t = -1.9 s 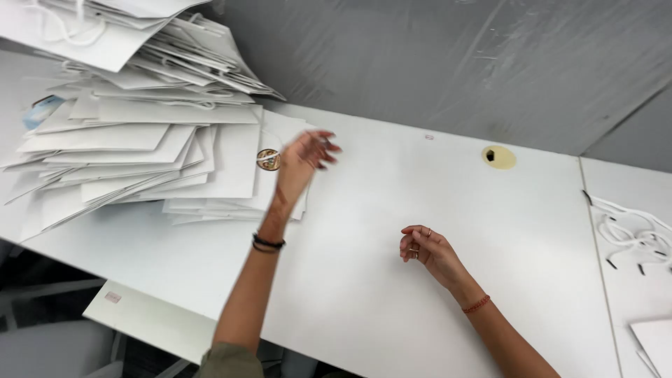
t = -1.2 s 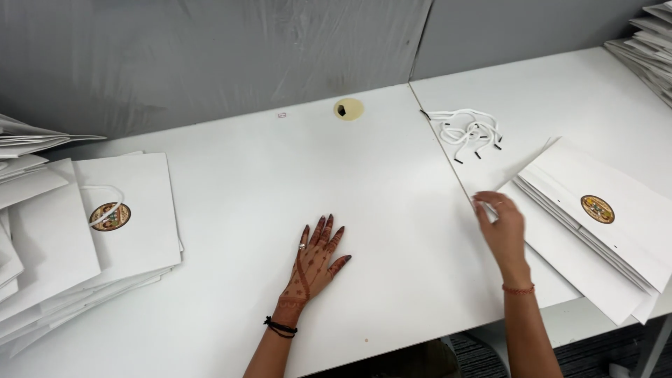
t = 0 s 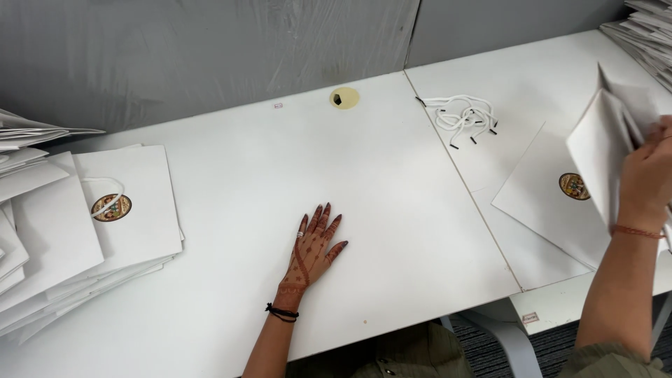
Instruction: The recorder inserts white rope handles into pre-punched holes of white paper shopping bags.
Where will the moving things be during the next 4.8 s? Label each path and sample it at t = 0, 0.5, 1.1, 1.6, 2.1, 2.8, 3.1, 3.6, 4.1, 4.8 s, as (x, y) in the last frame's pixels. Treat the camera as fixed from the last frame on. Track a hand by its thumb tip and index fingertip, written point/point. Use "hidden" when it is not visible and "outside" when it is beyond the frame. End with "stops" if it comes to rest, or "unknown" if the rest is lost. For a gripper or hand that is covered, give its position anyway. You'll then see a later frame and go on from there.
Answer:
white paper bag with round logo and flap: (620, 152) (513, 140) (340, 214) (347, 189) (356, 234) (355, 242) (356, 241) (358, 235) (360, 235) (368, 225)
white rope handle with black tips: (464, 122) (464, 122) (464, 122) (464, 122) (464, 122) (457, 127) (474, 104) (501, 80) (553, 105) (420, 181)
left hand: (346, 243)/(338, 215) (296, 221)/(323, 201) (258, 235)/(252, 196) (254, 234)/(262, 201) (321, 228)/(301, 201) (323, 237)/(308, 215) (324, 232)/(311, 213) (324, 227)/(312, 207) (324, 222)/(310, 209) (333, 217)/(323, 198)
right hand: (659, 136)/(655, 128) (601, 119)/(578, 124) (430, 185)/(426, 185) (405, 184)/(417, 161) (402, 200)/(404, 177) (453, 147)/(459, 152) (502, 79)/(498, 72) (555, 24)/(555, 11) (599, 34)/(594, 29) (399, 146)/(401, 142)

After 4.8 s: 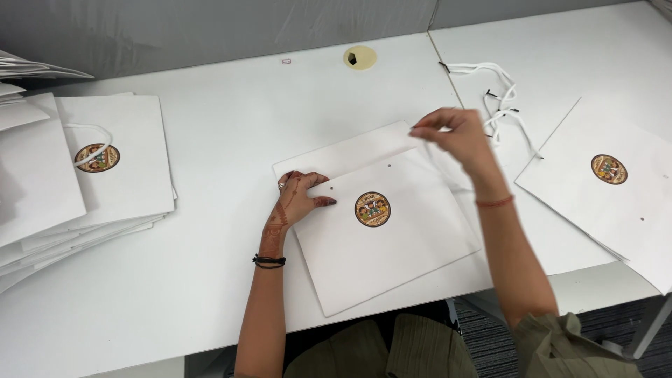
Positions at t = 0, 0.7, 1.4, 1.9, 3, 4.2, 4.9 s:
white paper bag with round logo and flap: (375, 217) (372, 217) (381, 218) (380, 219) (360, 215) stops
white rope handle with black tips: (446, 176) (405, 196) (405, 202) (408, 207) (384, 209) (383, 212) (345, 228)
left hand: (336, 205)/(326, 184) (333, 199)/(332, 184) (338, 197)/(341, 181) (347, 202)/(338, 185) (319, 180)/(322, 182) (315, 183)/(321, 180) (310, 179)/(316, 175)
right hand: (415, 133)/(417, 129) (340, 196)/(343, 191) (341, 194)/(347, 182) (347, 191)/(343, 182) (331, 178)/(336, 175) (326, 186)/(340, 189) (342, 239)/(350, 243)

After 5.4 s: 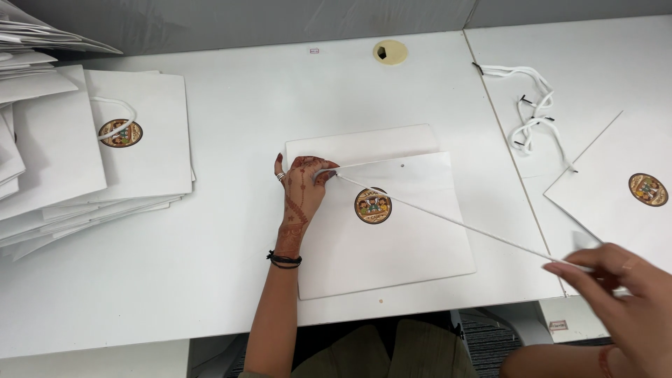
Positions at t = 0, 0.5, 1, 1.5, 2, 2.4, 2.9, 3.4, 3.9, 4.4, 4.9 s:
white paper bag with round logo and flap: (376, 212) (380, 211) (380, 214) (381, 211) (382, 211) (386, 211) (383, 210) (382, 207) (381, 207) (382, 206) (384, 193)
white rope handle with black tips: (452, 220) (446, 205) (384, 214) (384, 216) (385, 220) (387, 220) (386, 218) (384, 213) (382, 216) (379, 219) (383, 210)
left hand: (328, 173)/(336, 168) (336, 165)/(332, 167) (344, 169)/(334, 170) (383, 174)/(366, 163) (405, 172)/(398, 167) (403, 172)/(406, 166) (398, 164)/(401, 166) (393, 163)/(398, 161) (390, 161)/(397, 158) (390, 159)/(395, 156) (366, 135)/(359, 135)
right hand: (556, 263)/(565, 260) (552, 216)/(557, 216) (420, 169)/(412, 161) (416, 169)/(413, 163) (413, 172)/(413, 167) (414, 171)/(418, 160) (417, 171)/(418, 165) (418, 162)/(421, 158) (414, 166)/(420, 166) (414, 174)/(417, 147) (423, 158)/(435, 151)

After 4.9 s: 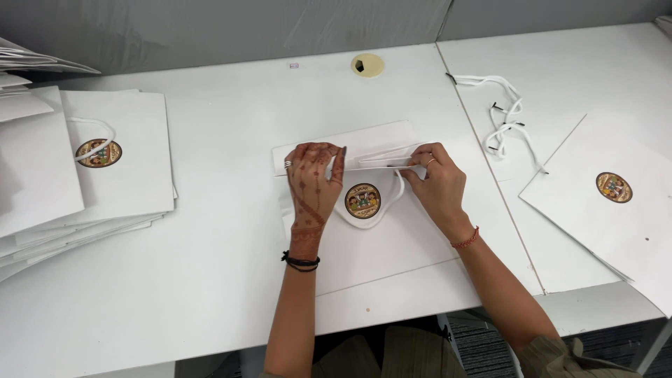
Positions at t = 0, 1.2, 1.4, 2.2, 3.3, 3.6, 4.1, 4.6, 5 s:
white paper bag with round logo and flap: (364, 208) (335, 146) (336, 147) (341, 156) (341, 166) (348, 165) (379, 160) stops
white rope handle with black tips: (500, 133) (500, 133) (500, 133) (504, 158) (570, 143) (445, 171) (404, 220) (395, 223) (386, 227)
left hand: (343, 152)/(337, 151) (279, 179)/(277, 159) (281, 177)/(276, 172) (289, 179)/(275, 182) (284, 183)/(274, 182) (286, 184)/(281, 179) (316, 187)/(326, 179) (313, 188)/(329, 178) (315, 188)/(333, 178)
right hand: (402, 171)/(413, 164) (415, 158)/(419, 155) (417, 161)/(424, 161) (499, 170)/(503, 163) (624, 66)/(622, 60) (453, 127)/(460, 120) (355, 184)/(353, 178) (354, 184)/(363, 182) (349, 187)/(366, 188)

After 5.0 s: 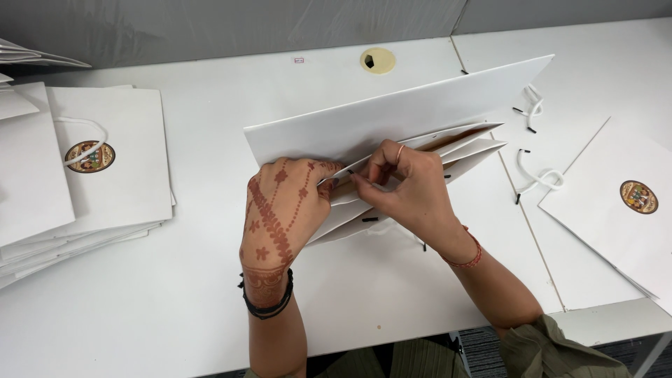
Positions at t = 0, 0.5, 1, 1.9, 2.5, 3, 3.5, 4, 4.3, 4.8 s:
white paper bag with round logo and flap: (388, 152) (390, 154) (390, 169) (376, 148) (367, 153) (361, 155) (361, 154) (347, 151) (350, 153) (336, 148)
white rope handle with black tips: hidden hidden hidden (382, 218) (371, 222) (361, 226) (357, 226) hidden hidden hidden
white rope handle with black tips: (399, 223) (394, 209) (383, 211) hidden hidden (404, 230) (381, 218) (375, 223) (377, 217) (377, 216)
left hand: (321, 181)/(340, 171) (317, 187)/(343, 176) (323, 196)/(344, 192) (296, 177)/(322, 161) (289, 175)/(310, 160) (287, 178)/(303, 166) (288, 179)/(304, 169) (378, 163)/(383, 148) (365, 168)/(379, 159) (369, 162)/(371, 164)
right hand: (356, 180)/(374, 181) (371, 165)/(364, 159) (369, 187)/(359, 185) unknown

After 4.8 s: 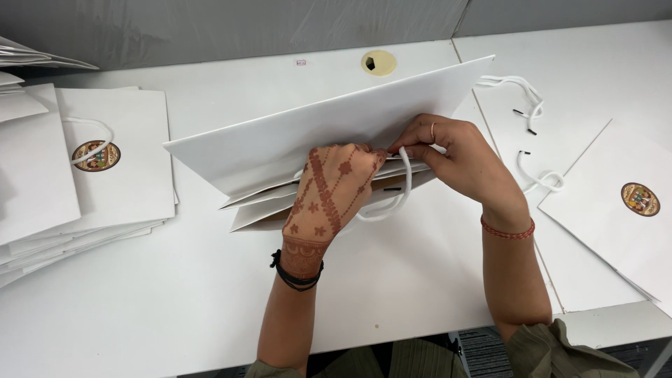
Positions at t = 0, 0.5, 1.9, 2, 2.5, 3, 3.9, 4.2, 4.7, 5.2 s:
white paper bag with round logo and flap: (338, 149) (340, 156) (337, 153) (335, 153) (321, 148) (318, 148) (324, 152) (325, 149) (321, 151) (336, 152)
white rope handle with black tips: (378, 216) (378, 221) (378, 218) (377, 222) (359, 216) (358, 206) (373, 197) (394, 187) (389, 184) (439, 149)
left hand: (370, 163)/(373, 165) (373, 167)/(379, 165) (361, 170)/(380, 150) (359, 167)/(380, 151) (347, 160)/(363, 146) (342, 155)/(357, 144) (347, 158)/(363, 147) (349, 156)/(357, 145) (344, 154)/(362, 134) (318, 196)/(289, 159)
right hand: (408, 149)/(396, 147) (407, 151)/(395, 141) (406, 153)/(411, 148) (400, 155)/(401, 153) (378, 161)/(381, 155) (385, 150)/(389, 150) (400, 137)/(397, 140) (385, 195)/(386, 165) (371, 231)/(390, 214) (456, 127)/(459, 147)

